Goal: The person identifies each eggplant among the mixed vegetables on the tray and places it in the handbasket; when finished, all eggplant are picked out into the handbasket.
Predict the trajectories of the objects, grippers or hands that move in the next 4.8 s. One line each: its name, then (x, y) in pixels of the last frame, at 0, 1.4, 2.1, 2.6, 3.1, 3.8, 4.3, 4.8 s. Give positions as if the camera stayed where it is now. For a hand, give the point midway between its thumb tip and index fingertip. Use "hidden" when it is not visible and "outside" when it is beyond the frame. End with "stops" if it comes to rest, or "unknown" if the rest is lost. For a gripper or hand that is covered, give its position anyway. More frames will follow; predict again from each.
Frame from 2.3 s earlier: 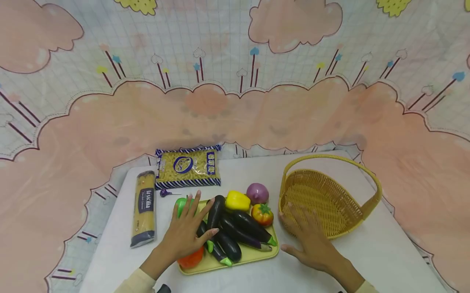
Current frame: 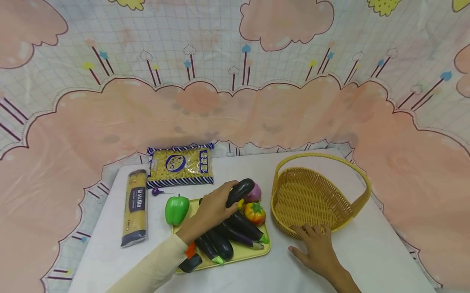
dark eggplant with green stem: (236, 195) (306, 198) (308, 210) (306, 212) stops
left hand: (234, 193) (304, 198) (309, 202) (304, 202) (259, 212) (238, 222) (239, 221) (243, 219)

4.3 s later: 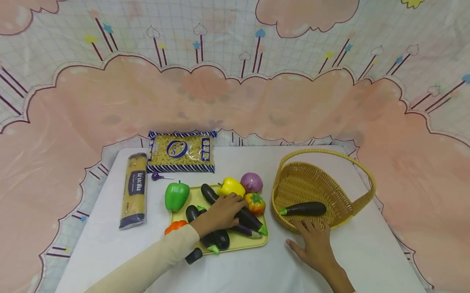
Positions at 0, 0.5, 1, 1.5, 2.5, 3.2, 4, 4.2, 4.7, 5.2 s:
long dark eggplant with green stem: (245, 218) (252, 211) (281, 193) (307, 190) (304, 185) (299, 191) stops
slender purple eggplant with pale stem: (241, 229) (241, 229) (241, 229) (241, 229) (241, 229) (241, 229) (241, 229) (238, 225) (240, 226) (262, 210)
left hand: (239, 213) (244, 211) (273, 197) (296, 194) (300, 196) (262, 210) (236, 224) (235, 225) (236, 224) (258, 210)

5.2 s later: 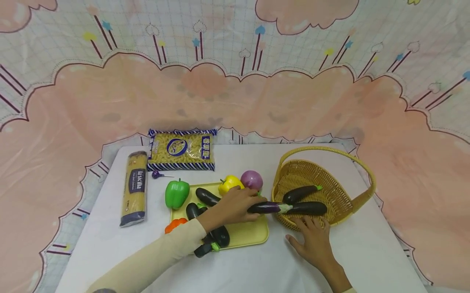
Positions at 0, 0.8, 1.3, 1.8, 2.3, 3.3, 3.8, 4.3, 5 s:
slender purple eggplant with pale stem: (262, 208) (307, 193) (308, 198) (306, 199) (299, 205) stops
slender purple eggplant with pale stem: (211, 199) (211, 199) (211, 199) (211, 199) (211, 199) (219, 202) (219, 201) (226, 198) (271, 189)
left hand: (259, 208) (302, 195) (305, 201) (302, 198) (253, 203) (216, 203) (215, 203) (221, 200) (263, 190)

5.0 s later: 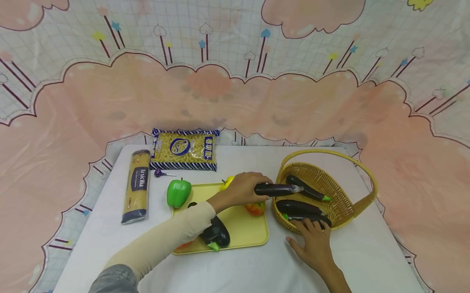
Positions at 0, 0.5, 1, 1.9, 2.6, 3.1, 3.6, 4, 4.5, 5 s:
slender purple eggplant with pale stem: (273, 190) (299, 186) (310, 192) (308, 194) stops
plump dark eggplant with green stem: (219, 230) (219, 230) (219, 230) (219, 230) (219, 230) (219, 230) (219, 230) (219, 233) (224, 230) (236, 222)
left hand: (265, 192) (294, 190) (304, 195) (302, 194) (286, 201) (251, 209) (230, 229) (221, 236) (217, 232) (230, 222)

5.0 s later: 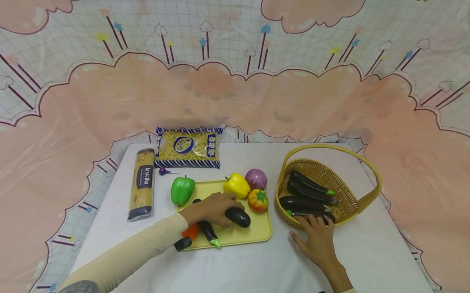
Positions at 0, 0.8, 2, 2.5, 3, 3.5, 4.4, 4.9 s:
plump dark eggplant with green stem: (233, 214) (268, 198) (304, 189) (312, 191) (317, 193) (317, 197) (313, 196) (310, 197)
left hand: (233, 219) (269, 200) (303, 190) (310, 190) (317, 193) (321, 199) (313, 197) (297, 203)

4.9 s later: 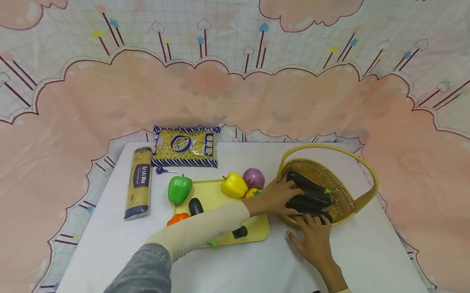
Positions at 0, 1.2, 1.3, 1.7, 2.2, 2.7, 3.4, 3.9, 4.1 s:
dark eggplant with green stem: (197, 210) (202, 227) (204, 226) (208, 215) (209, 214) (211, 211) (227, 202) (254, 198) (265, 194)
left hand: (294, 203) (215, 218) (214, 219) (209, 221) (206, 215) (209, 212) (227, 203) (252, 199) (262, 196)

